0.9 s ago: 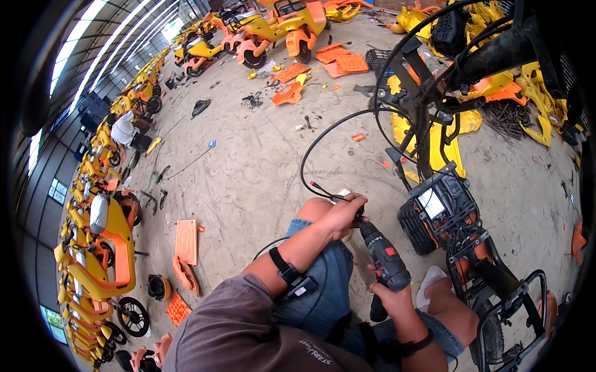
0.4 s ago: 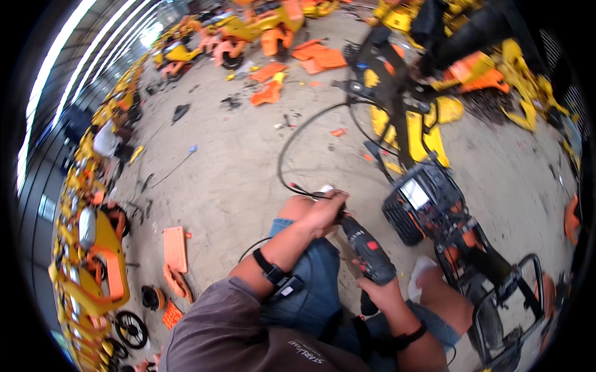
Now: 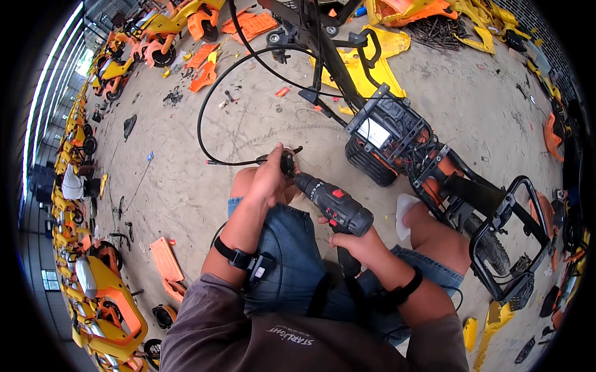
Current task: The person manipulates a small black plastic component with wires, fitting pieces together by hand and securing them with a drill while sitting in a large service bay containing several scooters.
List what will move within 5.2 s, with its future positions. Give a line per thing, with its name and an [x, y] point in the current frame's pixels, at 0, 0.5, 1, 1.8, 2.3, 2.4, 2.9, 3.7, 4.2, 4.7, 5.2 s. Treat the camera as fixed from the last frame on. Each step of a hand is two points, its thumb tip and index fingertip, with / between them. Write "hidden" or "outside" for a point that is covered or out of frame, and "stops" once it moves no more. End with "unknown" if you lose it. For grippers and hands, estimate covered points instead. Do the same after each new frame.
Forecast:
black cordless drill: [335, 205] [328, 212] [323, 218] [320, 213] [328, 212] [329, 214] [337, 206] [330, 212] [326, 209] stops
left hand: [279, 146]/[292, 155] [284, 151]/[293, 156] [289, 153]/[297, 158] [295, 150]/[299, 159] [301, 149]/[305, 151] [301, 148]/[305, 150] [299, 145]/[304, 147] [302, 150]/[307, 154] [296, 150]/[301, 154] stops
right hand: [332, 240]/[325, 208] [329, 242]/[331, 200] [330, 241]/[332, 196] [330, 234]/[331, 194] [331, 241]/[333, 198] [331, 241]/[333, 199] [328, 242]/[327, 211] [332, 242]/[332, 209] [328, 237]/[329, 209] [327, 237]/[326, 211] [325, 236]/[325, 214]

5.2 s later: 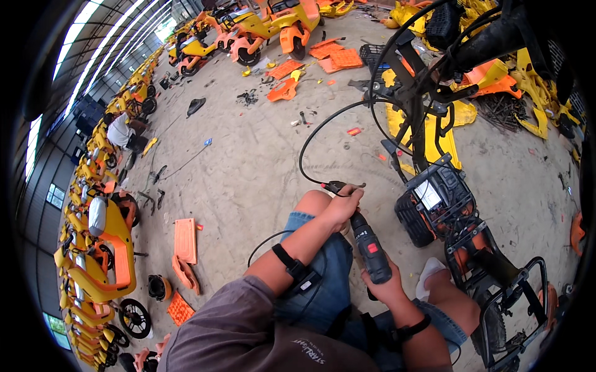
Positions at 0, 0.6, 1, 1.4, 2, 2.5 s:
black cordless drill: [371, 249] [370, 249] [370, 249] [366, 250] [373, 253] [360, 255]
right hand: [364, 271]/[370, 252] [363, 271]/[370, 252] [363, 273]/[371, 252] [357, 272]/[366, 255] [354, 275]/[361, 258] [347, 287]/[357, 257]

